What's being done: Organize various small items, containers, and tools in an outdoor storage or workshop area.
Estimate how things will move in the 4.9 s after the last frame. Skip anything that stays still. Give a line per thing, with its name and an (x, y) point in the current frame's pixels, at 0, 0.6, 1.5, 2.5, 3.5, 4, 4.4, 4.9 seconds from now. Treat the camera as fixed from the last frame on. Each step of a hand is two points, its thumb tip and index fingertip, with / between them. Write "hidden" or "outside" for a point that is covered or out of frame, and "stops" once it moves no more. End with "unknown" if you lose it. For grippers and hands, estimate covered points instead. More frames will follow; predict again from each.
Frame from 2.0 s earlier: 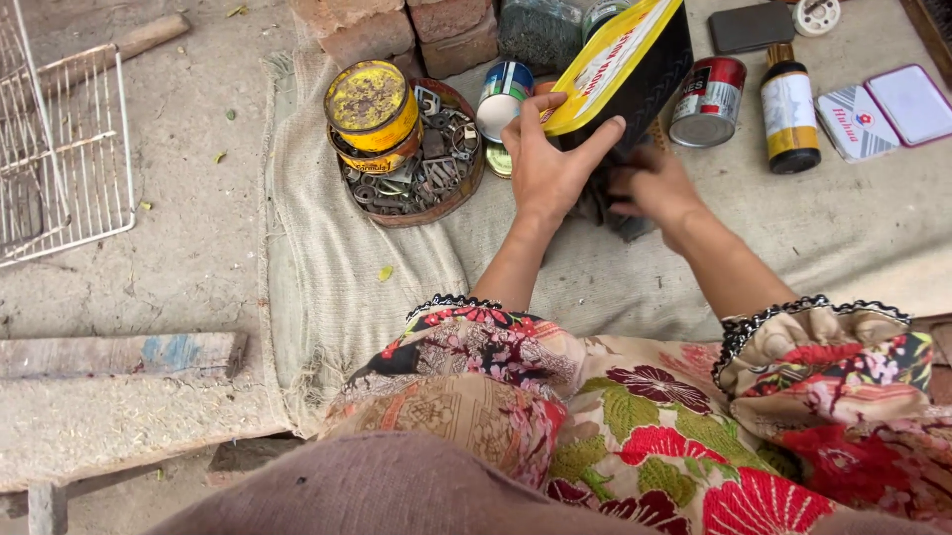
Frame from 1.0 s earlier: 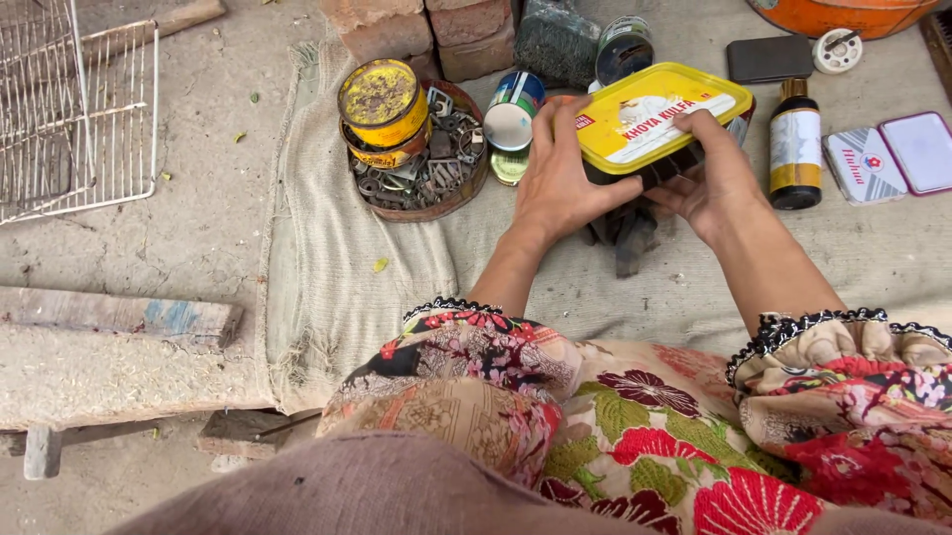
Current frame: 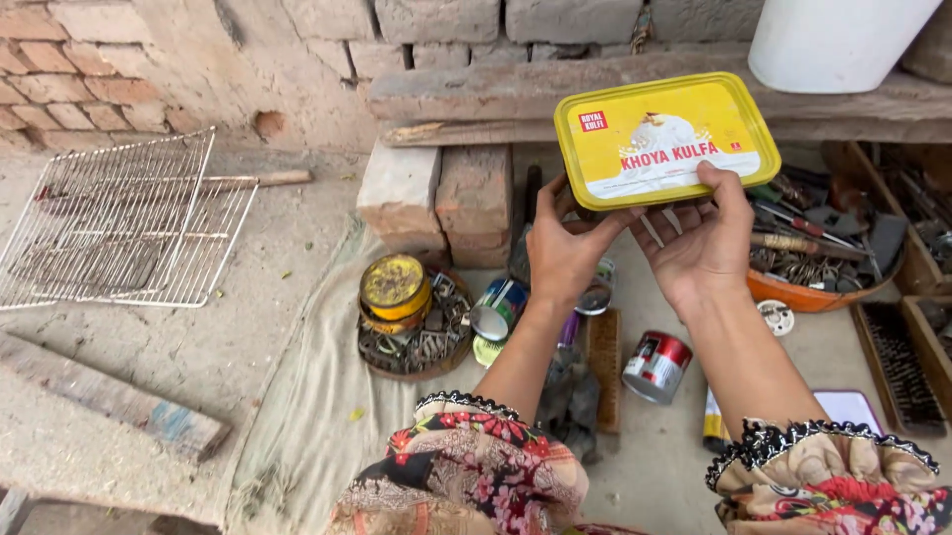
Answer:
black tub with yellow Khoya Kulfa lid: (665, 141) (680, 37) (699, 23) (702, 16) (680, 36) (680, 36) hidden hidden
dark grey rag: (568, 404) (568, 404) (568, 404) (568, 404) (568, 404) (568, 404) (568, 404) (552, 393)
left hand: (633, 213)/(565, 176) (630, 111)/(591, 102) (640, 73)/(607, 59) (637, 65)/(612, 53) (633, 119)/(582, 99) (581, 242)/(554, 213) (549, 354)/(541, 315) (514, 428)/(514, 377)
right hand: (706, 170)/(677, 166) (699, 59)/(698, 79) (730, 79)/(764, 81) (739, 67)/(748, 61) (705, 136)/(716, 131) (616, 265)/(618, 260) (563, 353)/(589, 323) (531, 428)/(553, 378)

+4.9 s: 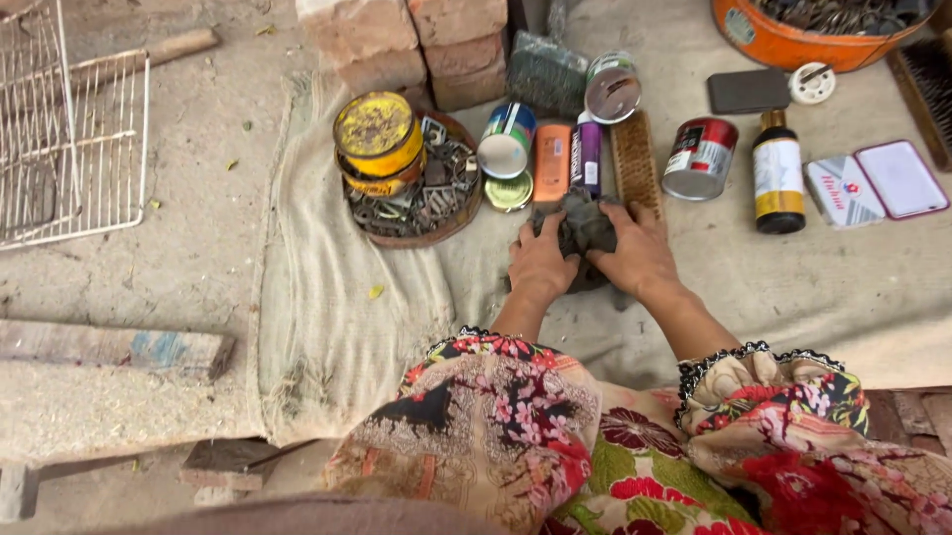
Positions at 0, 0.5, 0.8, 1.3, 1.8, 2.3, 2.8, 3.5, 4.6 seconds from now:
dark grey rag: (583, 233) (566, 239) (589, 209) (724, 138) (712, 169) (720, 185) (713, 167) (672, 164) (697, 237)
red and silver tin can: (699, 158) (699, 158) (699, 158) (699, 158) (699, 158) (692, 154) (669, 143) (610, 164) (671, 240)
left hand: (573, 264)/(558, 215) (542, 232)/(545, 216) (539, 219)/(543, 218) (578, 204)/(577, 204) (627, 179)/(630, 169) (696, 175)/(656, 165) (679, 145)/(635, 162) (643, 167)/(583, 174) (679, 190)/(654, 216)
right hand: (592, 258)/(605, 202) (547, 271)/(578, 212) (593, 226)/(616, 182) (717, 170)/(752, 126) (711, 181)/(749, 158) (739, 188)/(749, 161) (741, 154)/(732, 133) (697, 158)/(678, 150) (684, 163)/(678, 182)

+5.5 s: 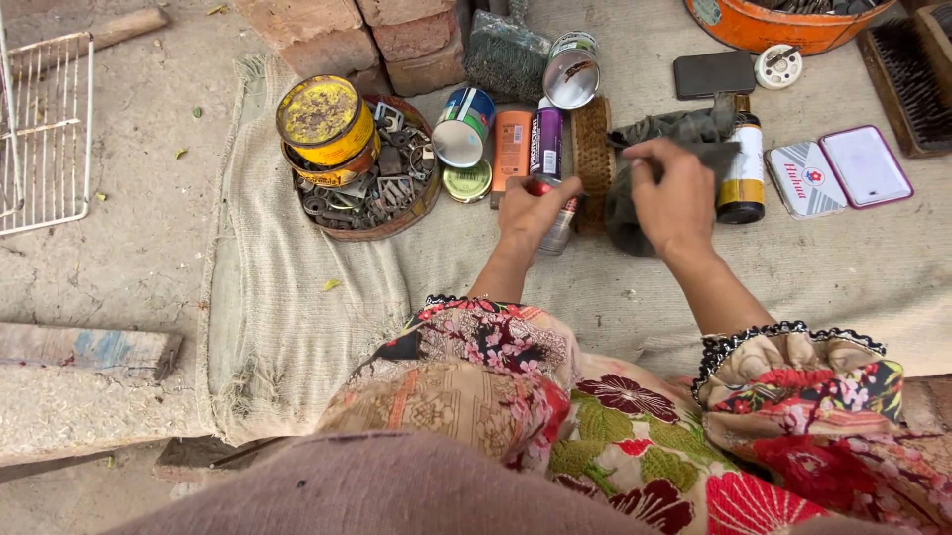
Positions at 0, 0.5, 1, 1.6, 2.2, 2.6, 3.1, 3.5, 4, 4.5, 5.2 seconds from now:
dark grey rag: (669, 166) (679, 175) (679, 175) (676, 161) (664, 194) (608, 237) (618, 229) stops
red and silver tin can: (553, 215) (516, 237) stops
purple bottle with white cap: (547, 141) (547, 141) (555, 146) (588, 120) (637, 123) (621, 101) (656, 139) (673, 112) (686, 109) (695, 102) (695, 102)
dark bottle with gold cap and white-yellow label: (741, 160) (741, 160) (741, 160) (741, 160) (741, 160) (741, 160) (732, 157) (757, 99) (742, 98) (755, 95) (741, 100)
orange bottle with brown cap: (512, 149) (512, 149) (512, 149) (512, 149) (512, 149) (512, 149) (512, 149) (512, 149) (512, 149) (512, 149) (557, 161)
left hand: (577, 185)/(534, 185) (502, 195)/(510, 183) (524, 178)/(522, 180) (632, 137)/(596, 143) (676, 132)/(642, 141) (659, 116)/(625, 118) (689, 169)/(648, 142) (701, 144)/(662, 118) (694, 140)/(669, 105) (614, 132)/(607, 108) (559, 198)/(522, 180)
right hand: (640, 161)/(635, 150) (543, 184)/(565, 185) (535, 179)/(571, 194) (643, 170)/(634, 151) (663, 216)/(691, 189) (615, 214)/(605, 188) (703, 208)/(763, 198) (699, 155)/(749, 123) (691, 155)/(739, 122) (684, 167)/(753, 127) (666, 207)/(711, 178)

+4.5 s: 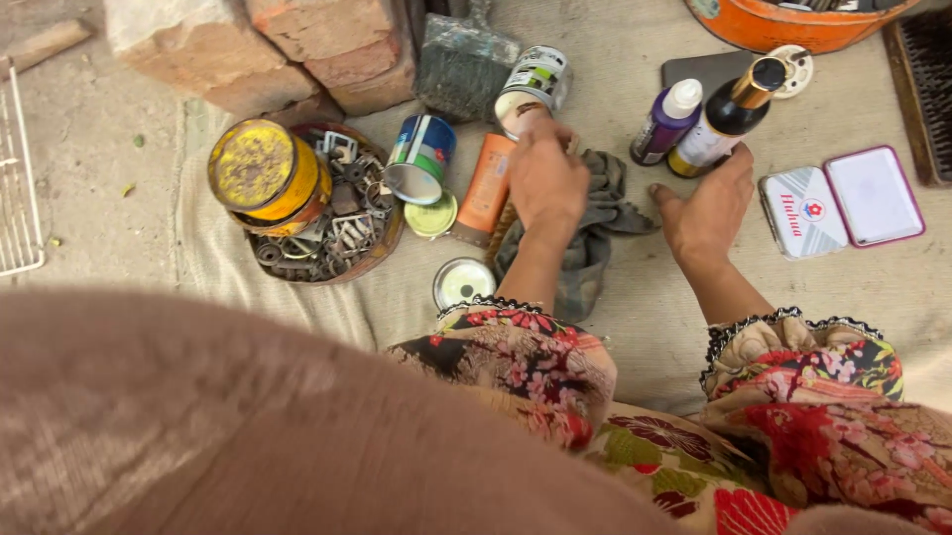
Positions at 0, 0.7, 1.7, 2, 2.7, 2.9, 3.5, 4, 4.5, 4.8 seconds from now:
dark bottle with gold cap and white-yellow label: (724, 119) (695, 139) stops
orange bottle with brown cap: (485, 187) (507, 192) (598, 99) (610, 86) (611, 110) stops
left hand: (567, 161)/(558, 132) (510, 236)/(469, 217) (612, 101)/(591, 95) (616, 84)/(585, 78) (594, 122)/(587, 120) (556, 88)/(553, 88) outside outside outside outside
right hand: (654, 191)/(731, 146) (634, 237)/(684, 203) (609, 179)/(636, 144) (597, 155)/(622, 124) (590, 174)/(597, 167) (584, 128)/(582, 128) outside outside outside outside

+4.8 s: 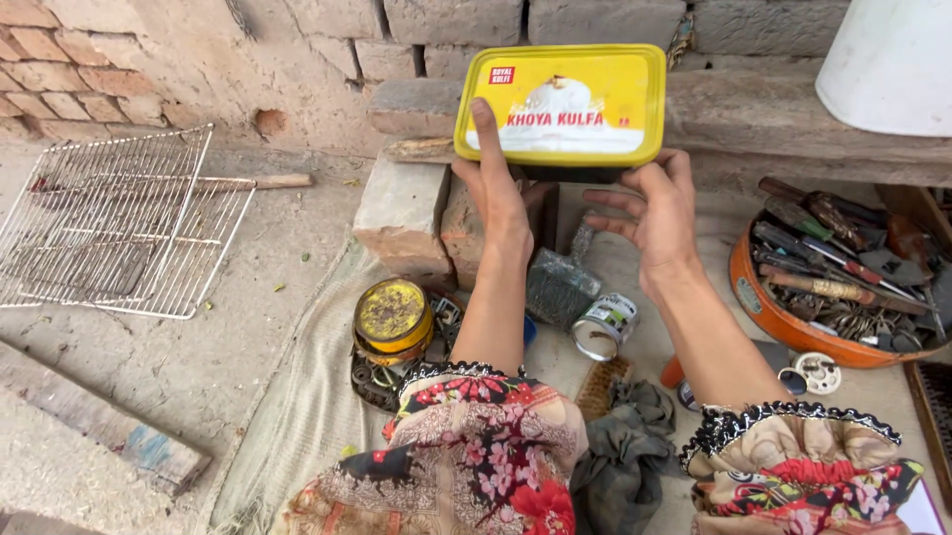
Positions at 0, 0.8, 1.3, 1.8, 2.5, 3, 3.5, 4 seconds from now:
black tub with yellow Khoya Kulfa lid: (559, 108) (528, 319) (546, 343) (541, 332) (565, 321) stops
dark bottle with gold cap and white-yellow label: (767, 389) (767, 389) (767, 389) (767, 389) (760, 375) (834, 359) (874, 186) (850, 11)
left hand: (479, 113)/(475, 134) (476, 326)/(459, 326) (506, 369)/(472, 330) (597, 389)/(588, 360) (729, 361)/(730, 322) (770, 365)/(763, 340) (808, 249)/(777, 204) (833, 124)/(767, 108)
right hand: (631, 170)/(638, 154) (565, 390)/(561, 381) (568, 429)/(559, 424) (665, 452)/(660, 449) (728, 413)/(774, 391) (783, 369)/(823, 370) (806, 215)/(867, 207) (809, 117)/(847, 80)

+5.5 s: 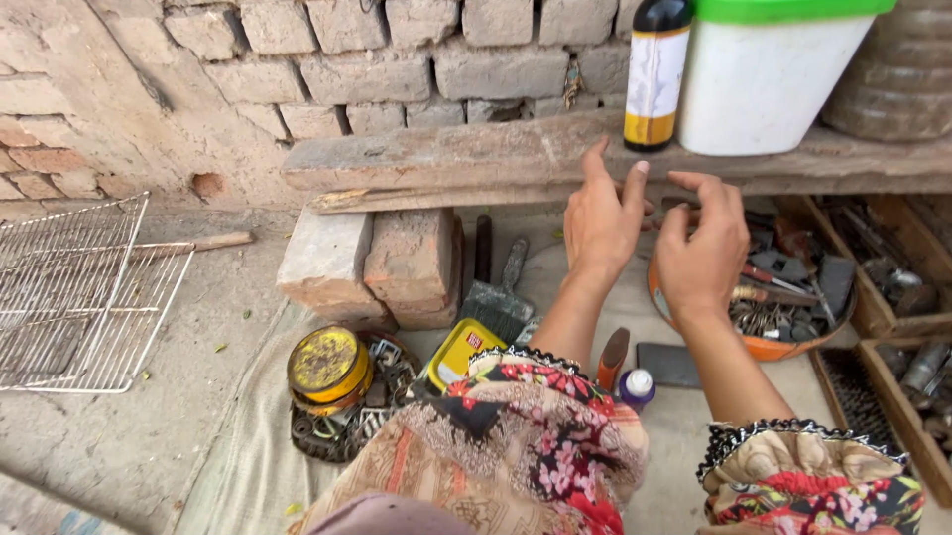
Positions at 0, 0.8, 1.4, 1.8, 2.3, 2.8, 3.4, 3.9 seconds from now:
purple bottle with white cap: (635, 389) (635, 389) (640, 380) (636, 381) (633, 374) (587, 363) stops
orange bottle with brown cap: (611, 360) (611, 360) (618, 349) (607, 338) (593, 322) (553, 257) (553, 124) (567, 66)
left hand: (643, 167)/(599, 138) (583, 391)/(570, 364) (616, 382)/(602, 352) (617, 362)/(593, 341) (601, 344)/(576, 332) (554, 272)/(538, 265) (545, 175)/(526, 141) (553, 122)/(536, 92)
right hand: (678, 210)/(677, 179) (662, 403)/(672, 379) (620, 408)/(654, 377) (622, 406)/(647, 380) (608, 392)/(637, 374) (588, 325)/(595, 306) (555, 180)/(574, 155) (565, 136)/(587, 109)

